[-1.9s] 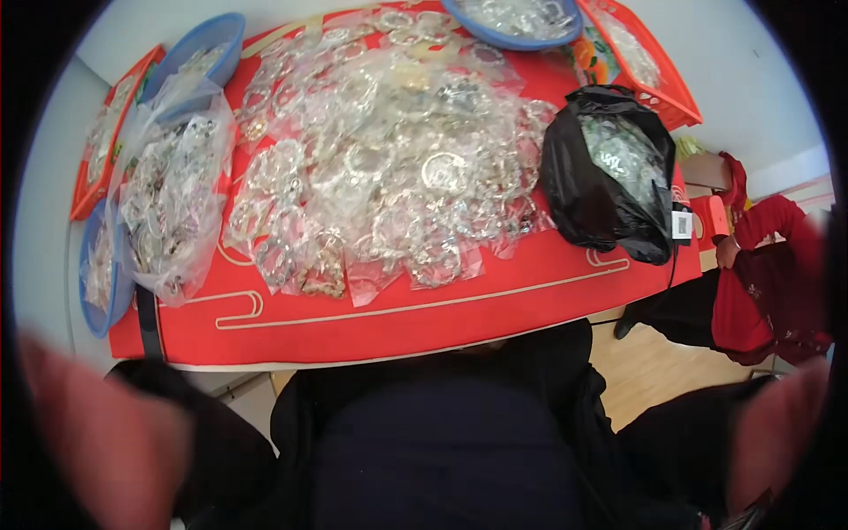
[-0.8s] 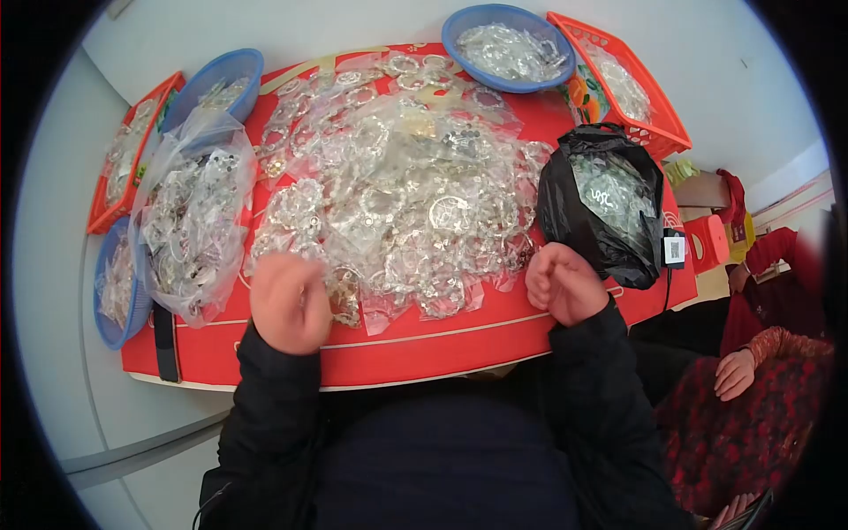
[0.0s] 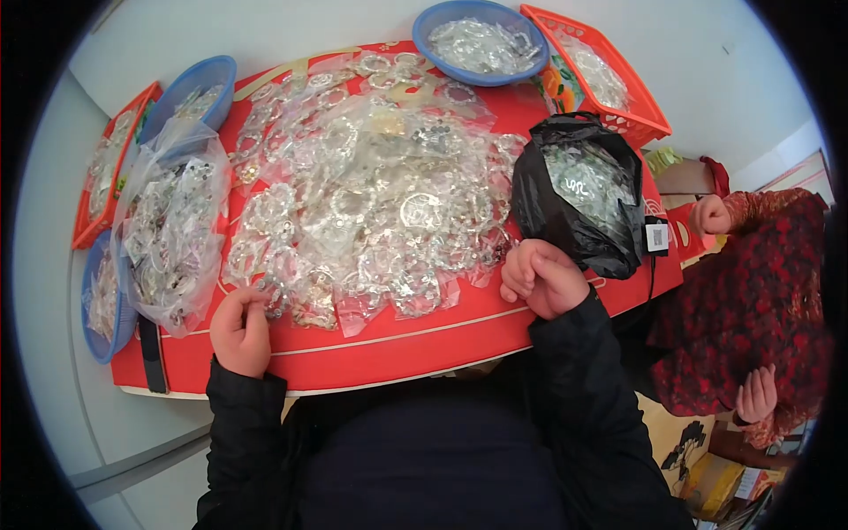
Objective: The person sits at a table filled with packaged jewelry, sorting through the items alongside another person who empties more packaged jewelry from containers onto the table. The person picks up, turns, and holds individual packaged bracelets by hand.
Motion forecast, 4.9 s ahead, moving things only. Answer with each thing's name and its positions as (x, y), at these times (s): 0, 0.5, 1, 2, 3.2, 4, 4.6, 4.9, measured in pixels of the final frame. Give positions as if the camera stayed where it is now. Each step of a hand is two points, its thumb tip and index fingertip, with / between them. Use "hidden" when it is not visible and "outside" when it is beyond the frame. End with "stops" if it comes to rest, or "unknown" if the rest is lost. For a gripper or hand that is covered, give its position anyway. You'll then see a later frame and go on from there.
right hand: (534, 253)/(537, 278) (533, 255)/(541, 278) (536, 249)/(533, 271) (524, 248)/(522, 268) (520, 252)/(518, 269) (531, 239)/(524, 251) (528, 250)/(523, 262) (518, 254)/(516, 261)

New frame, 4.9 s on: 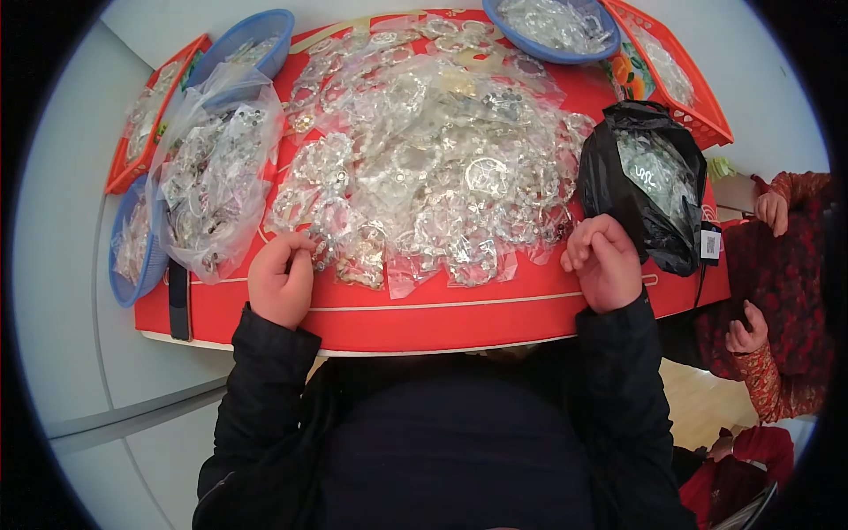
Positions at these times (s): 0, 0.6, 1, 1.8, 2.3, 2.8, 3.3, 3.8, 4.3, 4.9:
right hand: (583, 235)/(581, 242) (502, 207)/(519, 149) (502, 206)/(518, 153) (505, 207)/(517, 165) (506, 208)/(515, 170) (525, 208)/(531, 168) (556, 213)/(550, 185) (556, 217)/(551, 192) (557, 214)/(551, 193) (554, 216)/(544, 197)

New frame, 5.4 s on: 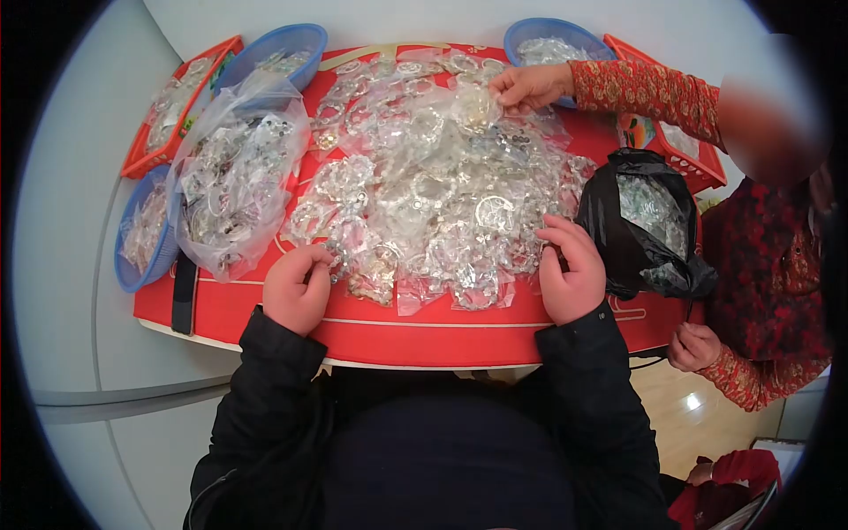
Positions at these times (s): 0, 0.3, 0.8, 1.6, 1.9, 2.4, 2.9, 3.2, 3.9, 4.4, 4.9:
left hand: (322, 266)/(326, 260) (321, 265)/(326, 259) (322, 264)/(327, 260) (322, 264)/(327, 260) (325, 266)/(328, 260) (320, 269)/(324, 262) (306, 262)/(304, 247) (297, 262)/(290, 236) (314, 260)/(309, 231) stops
right hand: (552, 251)/(544, 234) (553, 250)/(546, 234) (554, 249)/(547, 234) (554, 249)/(547, 235) (554, 247)/(547, 235) (551, 250)/(542, 235) (548, 250)/(540, 228) (549, 249)/(544, 225) (551, 247)/(560, 217) (537, 251)/(555, 213) (538, 250)/(555, 212)

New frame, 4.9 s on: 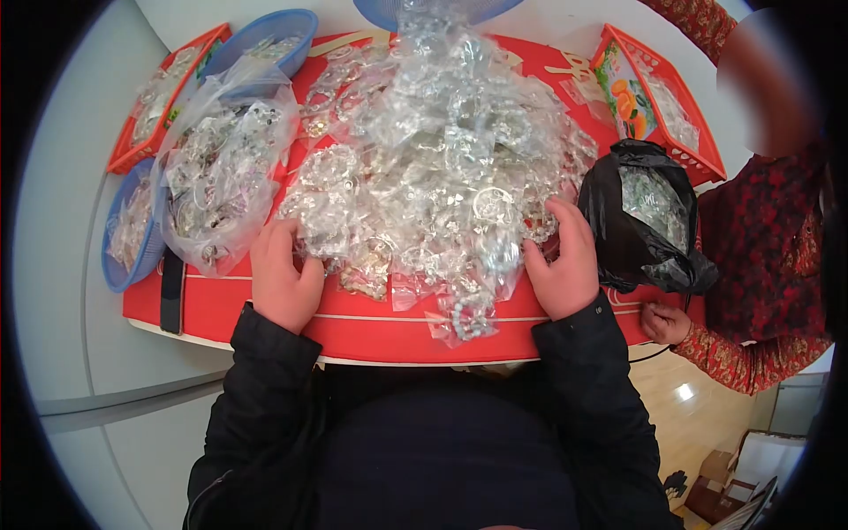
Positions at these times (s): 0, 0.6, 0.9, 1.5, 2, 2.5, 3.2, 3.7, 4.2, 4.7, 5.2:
left hand: (305, 257)/(299, 225) (410, 318)/(439, 292) (412, 316)/(439, 280) (415, 314)/(442, 278) (410, 312)/(436, 276) (411, 310)/(438, 278) (426, 300)/(434, 247) (408, 286)/(417, 258) (407, 285)/(414, 262) (405, 281)/(413, 257) (405, 284)/(414, 266)
right hand: (539, 243)/(556, 204) (467, 360)/(450, 317) (475, 332)/(458, 294) (503, 293)/(498, 248) (505, 293)/(516, 241) (502, 293)/(514, 245) (496, 292)/(514, 235) (495, 290)/(521, 230) stops

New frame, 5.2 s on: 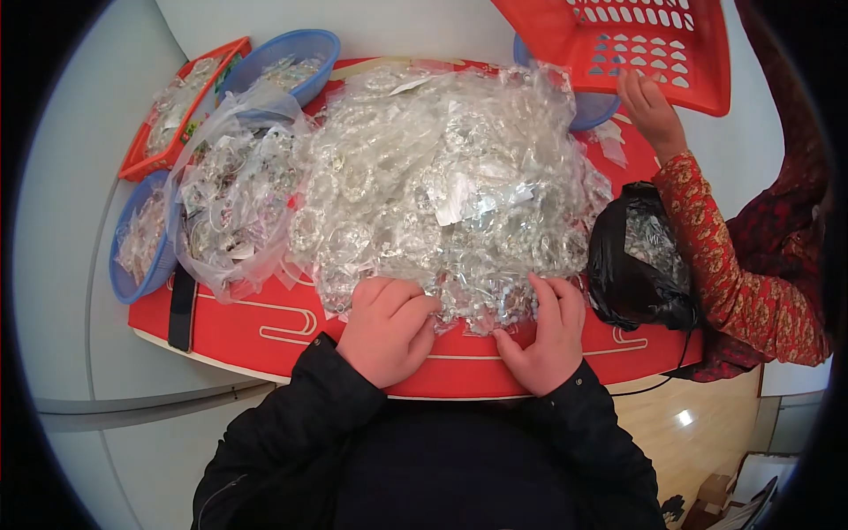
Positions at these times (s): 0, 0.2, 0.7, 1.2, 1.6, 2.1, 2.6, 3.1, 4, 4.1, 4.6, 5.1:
white bead and silver bracelet in clear bag: hidden hidden hidden hidden hidden hidden hidden (514, 303) (517, 262) (511, 254) (495, 239) (500, 241)
left hand: (424, 324)/(435, 308) (426, 325)/(436, 312) (425, 332)/(433, 320) (428, 339)/(442, 326) (429, 337)/(443, 326) (431, 335)/(444, 327) (432, 335)/(446, 328) (432, 335)/(445, 328) (486, 254)/(492, 240) (481, 249)/(487, 235) (464, 228)/(469, 217) (467, 230)/(472, 218)
right hand: (508, 332)/(538, 278) (509, 332)/(538, 278) (507, 332)/(530, 283) (510, 331)/(516, 308) (512, 331)/(520, 309) (509, 326)/(534, 284) (498, 341)/(513, 289) (514, 332)/(532, 282) (555, 242)/(557, 200) (557, 239)/(555, 192) (516, 263)/(510, 221) (518, 268)/(514, 224)

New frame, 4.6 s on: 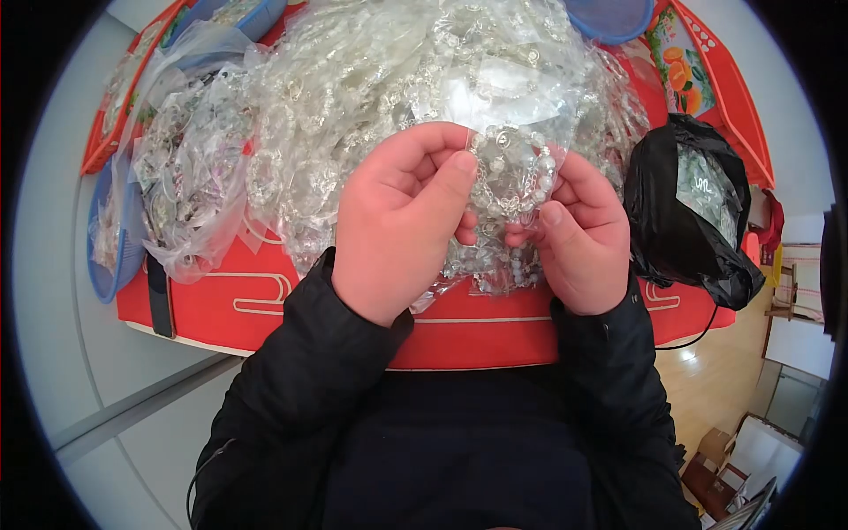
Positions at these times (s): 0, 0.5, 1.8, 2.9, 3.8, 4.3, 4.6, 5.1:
white bead and silver bracelet in clear bag: (511, 172) (520, 176) (542, 169) (528, 173) (530, 168) (534, 170) (534, 170) hidden
left hand: (464, 156)/(472, 140) (469, 160)/(475, 141) (484, 199)/(501, 132) (484, 185)/(487, 132) (483, 193)/(487, 125) (494, 197)/(490, 126) (484, 195)/(486, 121) (479, 198)/(478, 138)
right hand: (542, 208)/(532, 146) (546, 217)/(538, 150) (564, 203)/(532, 165) (564, 223)/(515, 170) (561, 204)/(516, 167) (582, 190)/(519, 161) (580, 192)/(517, 164) (548, 208)/(525, 189)

